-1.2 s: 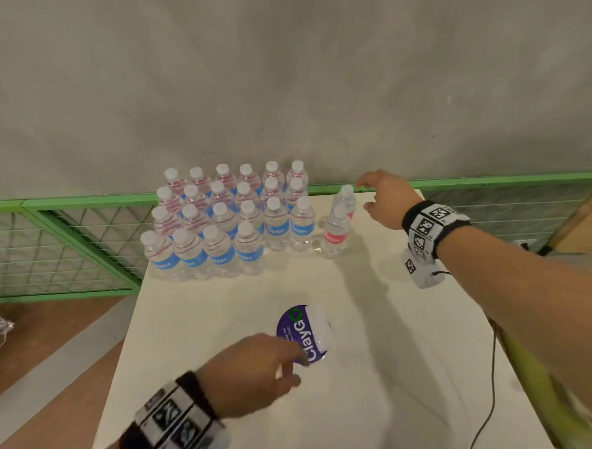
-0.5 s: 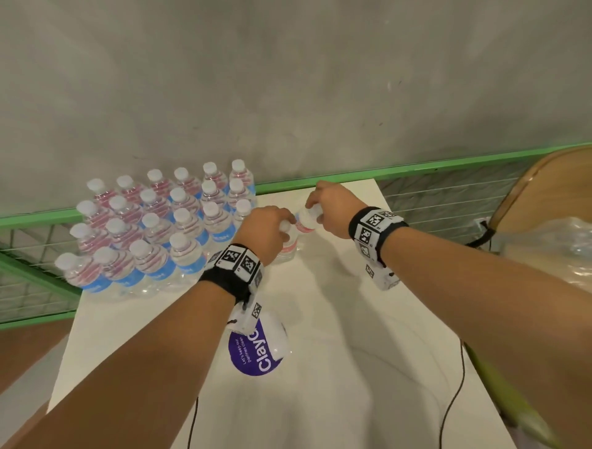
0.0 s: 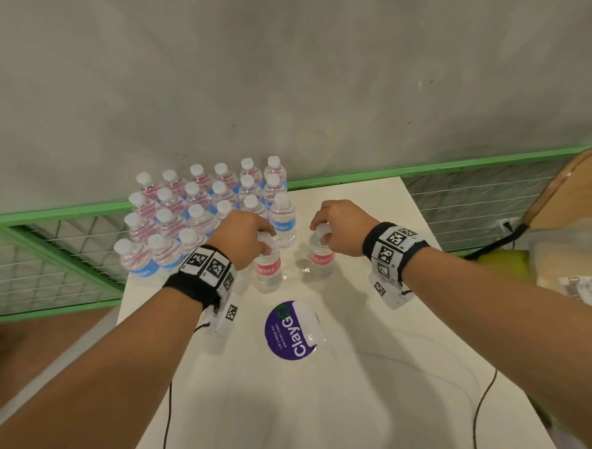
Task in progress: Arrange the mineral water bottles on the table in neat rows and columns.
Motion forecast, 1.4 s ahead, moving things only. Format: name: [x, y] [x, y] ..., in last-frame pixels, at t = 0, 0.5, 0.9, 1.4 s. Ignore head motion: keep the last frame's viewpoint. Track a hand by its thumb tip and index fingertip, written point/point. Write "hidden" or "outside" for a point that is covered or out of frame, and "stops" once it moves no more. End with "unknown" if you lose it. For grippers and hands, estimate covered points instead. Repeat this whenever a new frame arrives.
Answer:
clear water bottle with red and blue label: [267, 263] [260, 247] stops
clear water bottle with red and blue label: [321, 252] [288, 243] stops
left hand: [269, 248]/[273, 231] [253, 234]/[263, 220] [266, 218]/[250, 216] [256, 228]/[263, 217]
right hand: [324, 235]/[312, 227] [283, 230]/[278, 215] stops

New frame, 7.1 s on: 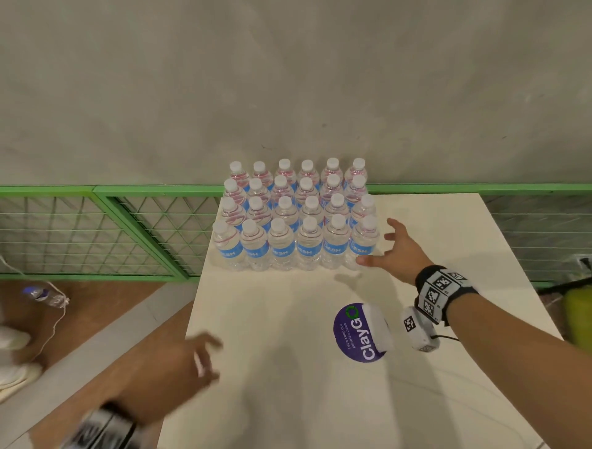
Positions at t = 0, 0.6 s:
left hand: [219, 383]/[219, 358] [268, 250]/[221, 229]
right hand: [356, 259]/[386, 220] [348, 253]/[377, 209]

